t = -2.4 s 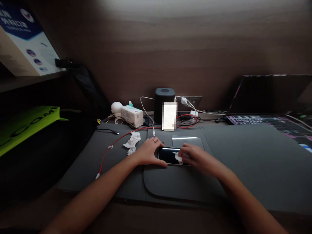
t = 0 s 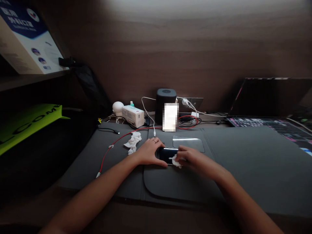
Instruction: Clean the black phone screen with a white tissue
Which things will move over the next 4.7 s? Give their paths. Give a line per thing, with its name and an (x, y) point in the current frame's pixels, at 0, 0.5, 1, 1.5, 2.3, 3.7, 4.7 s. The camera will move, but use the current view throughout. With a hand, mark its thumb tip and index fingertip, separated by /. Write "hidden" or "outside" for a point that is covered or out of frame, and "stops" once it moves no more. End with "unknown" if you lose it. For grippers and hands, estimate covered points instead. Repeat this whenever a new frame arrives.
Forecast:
crumpled white tissue: (176, 161) (160, 155) (175, 160) (173, 151) (175, 153) (172, 157) (159, 153)
right hand: (178, 160)/(178, 165) (163, 154)/(163, 158) (182, 159)/(180, 162) (178, 150)/(178, 155) (181, 152)/(180, 156) (184, 157)/(183, 160) (169, 152)/(168, 157)

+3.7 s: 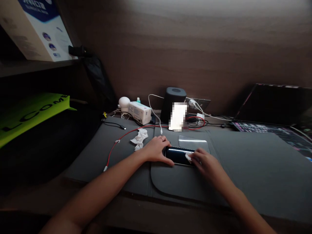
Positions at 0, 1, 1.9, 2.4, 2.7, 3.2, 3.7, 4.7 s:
crumpled white tissue: (189, 157) (175, 153) (205, 152) (224, 152) stops
clear glass screen protector: (194, 144) (194, 144) (193, 142) (182, 144) (182, 153) stops
left hand: (174, 167)/(171, 148) (173, 167)/(171, 148) (174, 167)/(172, 149) (175, 165)/(172, 142) (173, 165)/(173, 141) (172, 166)/(173, 147) (173, 165)/(173, 148) (174, 165)/(173, 141)
right hand: (191, 157)/(189, 160) (176, 152)/(174, 156) (197, 148)/(193, 138) (196, 149)/(193, 137) (190, 161)/(183, 150) (189, 164)/(181, 153) (189, 166)/(181, 154) (189, 148)/(190, 154)

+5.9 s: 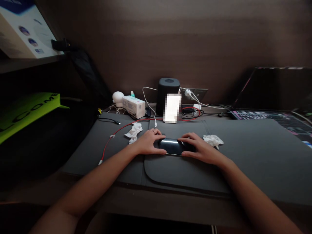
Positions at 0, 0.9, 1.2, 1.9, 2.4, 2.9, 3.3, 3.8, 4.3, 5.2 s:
crumpled white tissue: (213, 140) (213, 140) (213, 140) (213, 140) (213, 140) (213, 140) (213, 140) (213, 140) (203, 140) (178, 146)
right hand: (182, 153)/(177, 140) (183, 155)/(178, 141) (183, 155)/(177, 139) (182, 156)/(176, 140) (181, 162)/(173, 145) (184, 158)/(175, 145) (179, 163)/(172, 147) (192, 149)/(192, 149) (204, 140)/(202, 141) (177, 145)/(174, 148)

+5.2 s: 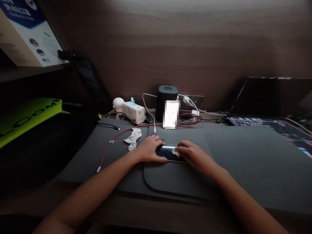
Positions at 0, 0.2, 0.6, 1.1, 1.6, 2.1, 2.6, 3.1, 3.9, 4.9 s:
crumpled white tissue: (176, 152) (169, 153) (172, 153) (171, 152) (174, 149) (173, 153) (175, 150) (175, 153) (173, 151) (179, 152)

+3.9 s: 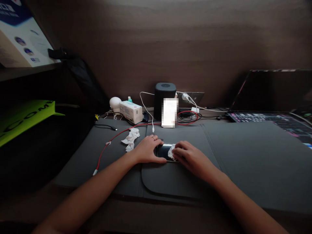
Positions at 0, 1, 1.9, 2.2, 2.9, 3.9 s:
crumpled white tissue: (172, 152) (178, 153) (167, 154) (168, 150) (176, 154) (177, 152)

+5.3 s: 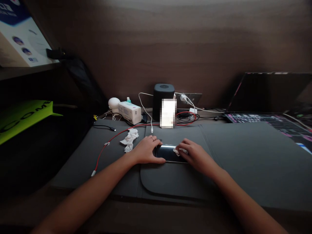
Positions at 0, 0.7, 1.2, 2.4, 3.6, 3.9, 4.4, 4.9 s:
crumpled white tissue: (177, 151) (177, 152) (171, 155) (175, 151) stops

